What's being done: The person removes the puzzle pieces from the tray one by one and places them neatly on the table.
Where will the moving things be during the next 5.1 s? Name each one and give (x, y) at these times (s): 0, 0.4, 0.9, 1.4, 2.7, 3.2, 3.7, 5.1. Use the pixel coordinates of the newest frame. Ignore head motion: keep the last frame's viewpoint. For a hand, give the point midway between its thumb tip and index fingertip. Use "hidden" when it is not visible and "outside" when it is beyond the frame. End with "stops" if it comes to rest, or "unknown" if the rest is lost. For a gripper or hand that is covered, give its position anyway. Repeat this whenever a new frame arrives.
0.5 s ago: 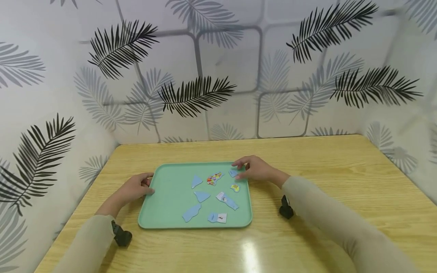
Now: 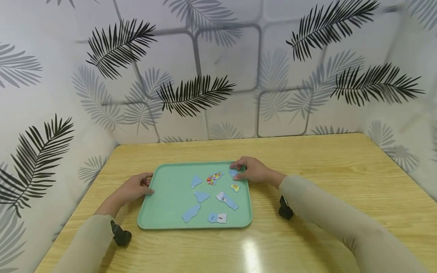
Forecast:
small light blue puzzle piece: (234, 174) (234, 174) (234, 174) (239, 169) (262, 151) stops
right hand: (232, 170) (232, 171) (233, 171) (237, 167) (257, 149) stops

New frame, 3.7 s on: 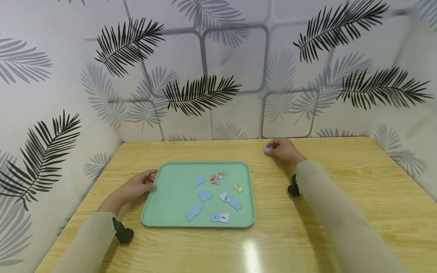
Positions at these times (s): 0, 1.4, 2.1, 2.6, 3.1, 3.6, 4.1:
right hand: (264, 148) (264, 149) (264, 149) (260, 154) (251, 163) (243, 173) (238, 180)

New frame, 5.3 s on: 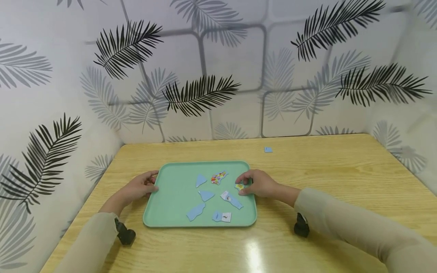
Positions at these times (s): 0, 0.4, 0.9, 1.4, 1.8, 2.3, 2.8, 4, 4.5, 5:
small yellow and blue puzzle piece: (240, 187) (240, 186) (246, 177) (256, 170) (264, 164) (270, 159) (270, 156) stops
right hand: (237, 184) (238, 184) (243, 177) (253, 169) (260, 163) (267, 158) stops

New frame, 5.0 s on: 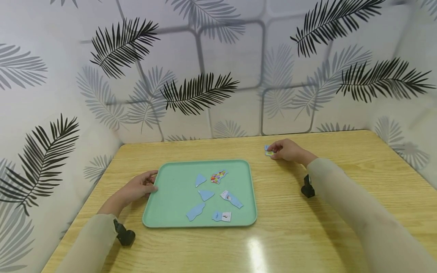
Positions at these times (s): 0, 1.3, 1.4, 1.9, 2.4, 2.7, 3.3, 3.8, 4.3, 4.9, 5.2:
right hand: (267, 153) (259, 154) (256, 155) (244, 161) (229, 165) (224, 167) (221, 170) stops

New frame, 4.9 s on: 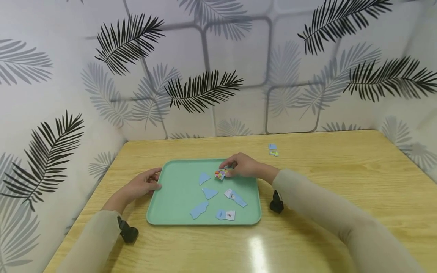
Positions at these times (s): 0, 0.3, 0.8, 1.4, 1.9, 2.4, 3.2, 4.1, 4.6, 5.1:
multicolored puzzle piece: (223, 174) (223, 175) (229, 170) (243, 165) (257, 162) (270, 161) (276, 162) stops
right hand: (223, 170) (224, 171) (229, 168) (242, 162) (256, 159) (267, 158) (273, 158) stops

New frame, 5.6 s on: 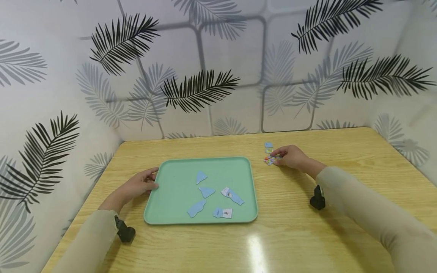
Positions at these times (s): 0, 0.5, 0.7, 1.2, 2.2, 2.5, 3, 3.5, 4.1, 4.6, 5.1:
right hand: (269, 158) (269, 156) (271, 153) (268, 152) (245, 169) (238, 174) (232, 186) (231, 191) stops

